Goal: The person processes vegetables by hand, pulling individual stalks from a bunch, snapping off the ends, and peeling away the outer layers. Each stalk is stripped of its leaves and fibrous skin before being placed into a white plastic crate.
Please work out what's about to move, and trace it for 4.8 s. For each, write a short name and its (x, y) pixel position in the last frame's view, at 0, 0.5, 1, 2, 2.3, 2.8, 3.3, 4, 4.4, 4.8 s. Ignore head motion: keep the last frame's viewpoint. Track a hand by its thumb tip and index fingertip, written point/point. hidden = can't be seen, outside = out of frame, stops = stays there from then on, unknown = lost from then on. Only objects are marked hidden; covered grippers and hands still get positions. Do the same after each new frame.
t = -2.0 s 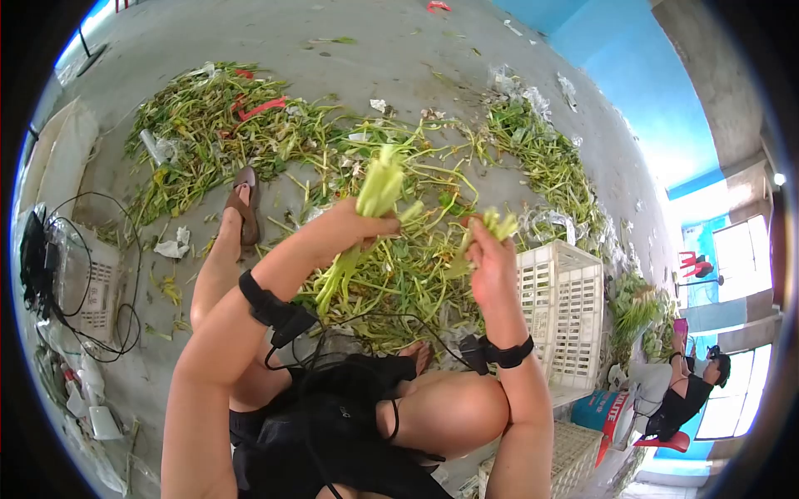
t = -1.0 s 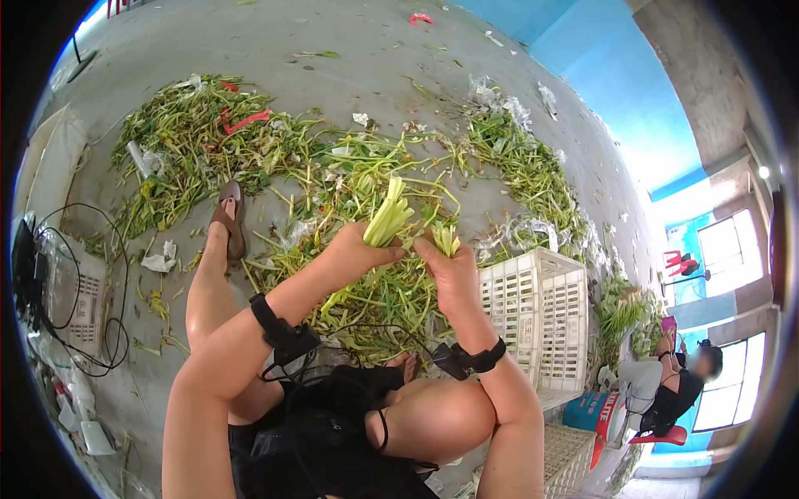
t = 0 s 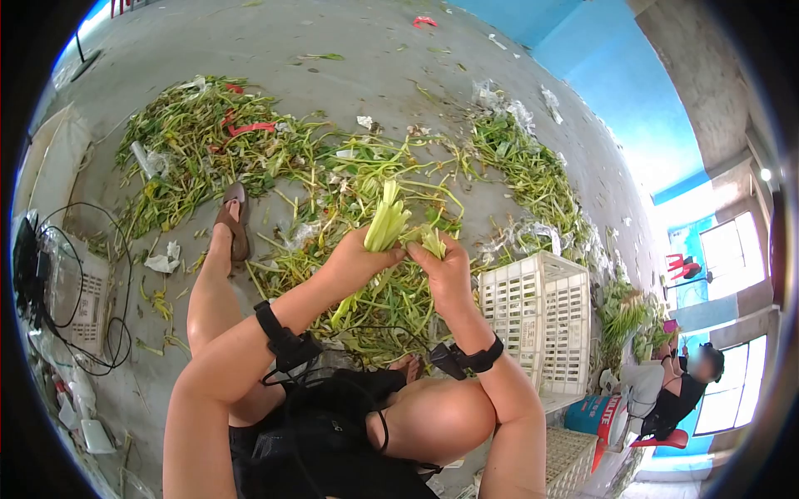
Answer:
left hand: (403, 253)/(400, 248) (404, 253)/(401, 251) (398, 256)/(396, 244) (408, 255)/(405, 251) (409, 255)/(406, 252) (404, 258)/(398, 254) (399, 274)/(396, 265) (397, 263)/(393, 256) (398, 270)/(396, 262) (394, 274)/(395, 262)

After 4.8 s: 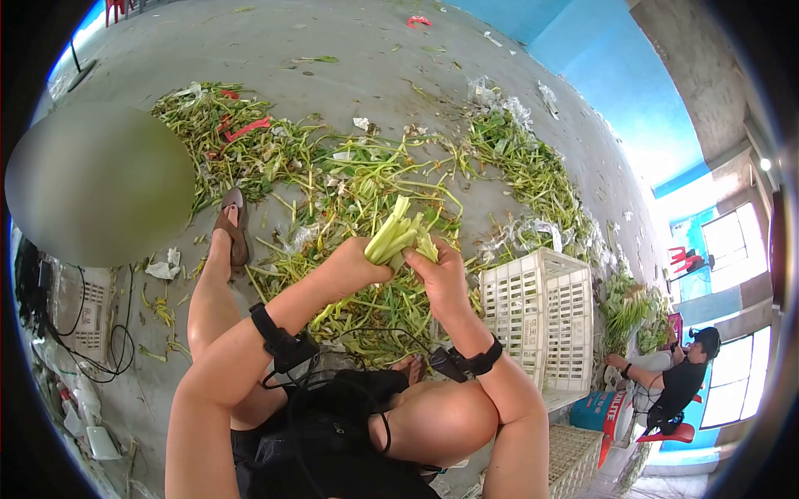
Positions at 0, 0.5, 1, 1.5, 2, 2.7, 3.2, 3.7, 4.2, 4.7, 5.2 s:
bunch of long pale green stalks: (385, 243) (371, 233) (386, 245) (379, 241) (373, 236) (375, 230) (351, 220) (376, 231) (373, 236) (368, 235) (367, 238)
bunch of short green stalk pieces: (426, 247) (423, 252) (424, 251) (440, 247) (421, 250) (430, 249) (466, 250) (419, 249) (435, 244) (446, 247) (457, 240)
left hand: (389, 276)/(390, 263) (399, 256)/(392, 246) (395, 267)/(395, 255) (398, 265)/(394, 259) (396, 253)/(393, 249) (394, 248)/(394, 246) (376, 227)/(367, 233) (394, 252)/(392, 250) stops
right hand: (407, 251)/(404, 243) (409, 259)/(411, 250) (409, 256)/(411, 242) (420, 246)/(414, 245) (407, 257)/(405, 249) (410, 250)/(405, 240) (444, 253)/(438, 243) (406, 257)/(410, 247) (416, 247)/(408, 243) (438, 235)/(426, 233) (441, 233)/(439, 236)

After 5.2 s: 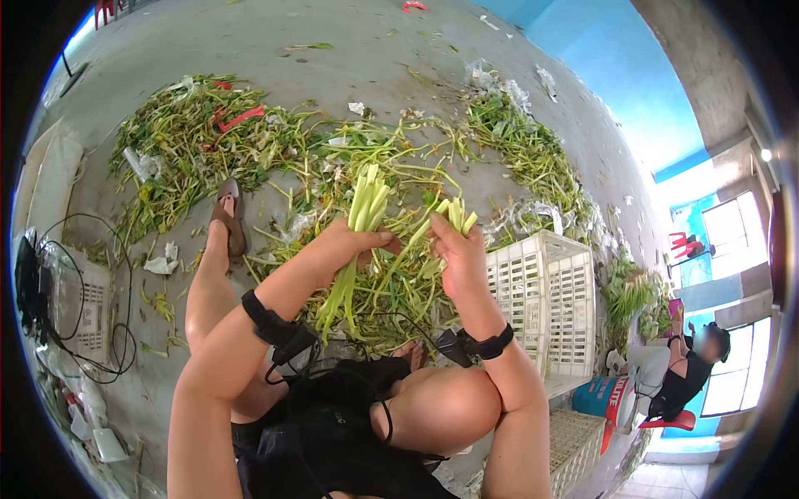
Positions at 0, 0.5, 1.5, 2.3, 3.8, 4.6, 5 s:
bunch of long pale green stalks: (362, 222) (372, 229) (352, 211) (367, 214) (387, 216) (388, 217) (380, 210)
bunch of short green stalk pieces: (456, 222) (462, 222) (448, 232) (438, 225) (433, 231) (428, 232) (426, 232)
left hand: (388, 238)/(390, 234) (395, 251)/(398, 253) (373, 219)/(376, 219) (392, 238)/(387, 234) (398, 238)/(391, 230) (389, 240)/(388, 228) (390, 238)/(390, 235)
right hand: (439, 215)/(437, 218) (441, 214)/(438, 215) (426, 228)/(429, 220) (411, 226)/(410, 220) (412, 234)/(414, 227) (406, 239)/(407, 227) (404, 239)/(406, 226)

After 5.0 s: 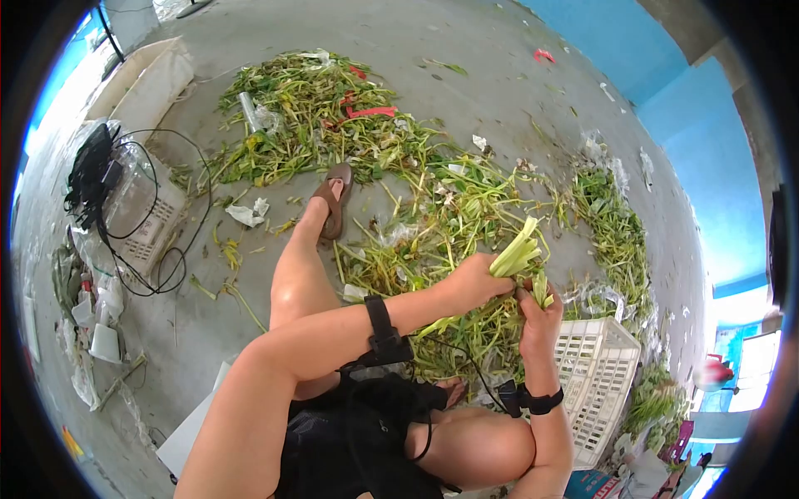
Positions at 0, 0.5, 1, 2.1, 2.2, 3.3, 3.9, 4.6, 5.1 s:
bunch of long pale green stalks: (511, 258) (494, 252) (500, 257) (504, 257) (505, 259) stops

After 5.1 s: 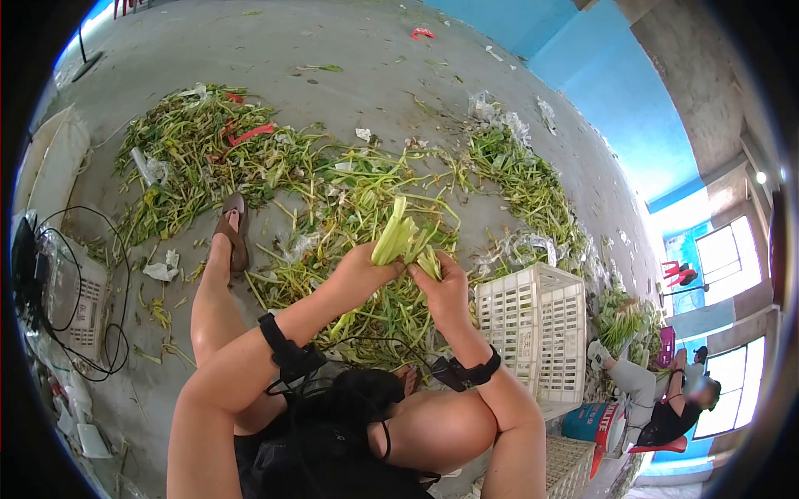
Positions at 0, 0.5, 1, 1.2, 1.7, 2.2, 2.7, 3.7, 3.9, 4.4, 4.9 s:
bunch of long pale green stalks: (390, 246) (385, 247) (376, 249) (376, 249) (370, 245) (377, 245) (384, 245) (371, 242) (369, 245) (365, 235) (369, 237)
bunch of short green stalk pieces: (428, 263) (424, 266) (427, 267) (426, 268) (430, 263) (435, 262) (442, 258) (458, 261) (451, 265) (418, 269) (418, 270)
left hand: (403, 267)/(401, 261) (401, 266)/(400, 266) (399, 260)/(400, 262) (399, 261)/(401, 262) (396, 256)/(398, 256) (399, 261)/(397, 263) (405, 263)/(401, 262) (395, 255)/(402, 253) (391, 258)/(400, 252) (392, 243)/(395, 243) (394, 253)/(393, 248)
right hand: (413, 266)/(414, 253) (410, 273)/(410, 261) (411, 269)/(414, 264) (410, 274)/(415, 266) (412, 265)/(416, 258) (416, 264)/(417, 256) (424, 259)/(422, 255) (449, 250)/(438, 248) (441, 251)/(432, 250) (399, 272)/(398, 267) (401, 272)/(398, 268)

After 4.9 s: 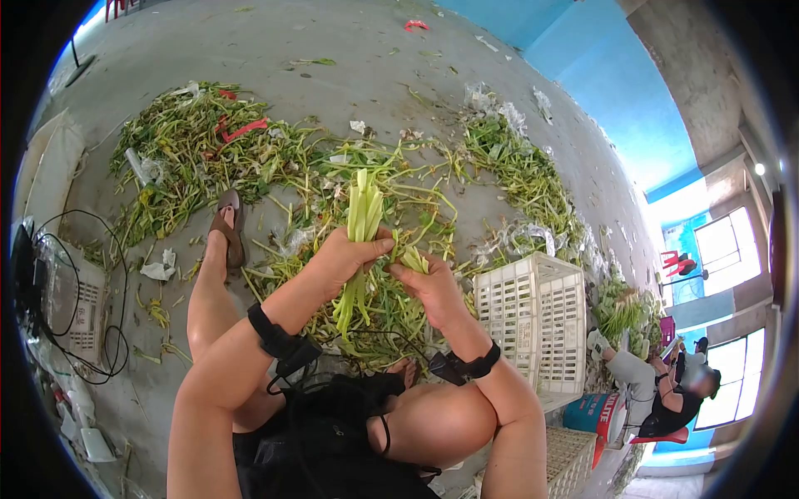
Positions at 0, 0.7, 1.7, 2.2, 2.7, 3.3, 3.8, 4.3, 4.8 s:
bunch of long pale green stalks: (362, 228) (356, 231) (364, 234) (338, 224) (374, 235) (382, 244) (379, 248) (383, 248) (361, 228)
bunch of short green stalk pieces: (413, 261) (427, 256) (423, 258) (448, 255) (433, 252) (403, 277) (399, 279) (401, 276) (445, 253)
single long green stalk: hidden hidden hidden (426, 239) (396, 248) hidden hidden (339, 310) (371, 292)
left hand: (388, 244)/(387, 239) (380, 227)/(376, 242) (391, 233)/(378, 247) (360, 219)/(362, 224) (394, 254)/(392, 248) (387, 272)/(382, 273) (382, 274)/(377, 273) (386, 274)/(383, 272) (384, 231)/(386, 240)
right hand: (395, 264)/(393, 259) (413, 256)/(403, 252) (403, 260)/(401, 251) (432, 247)/(427, 250) (414, 251)/(409, 245) (410, 278)/(404, 257) (408, 282)/(401, 260) (405, 285)/(407, 267) (432, 248)/(424, 247)

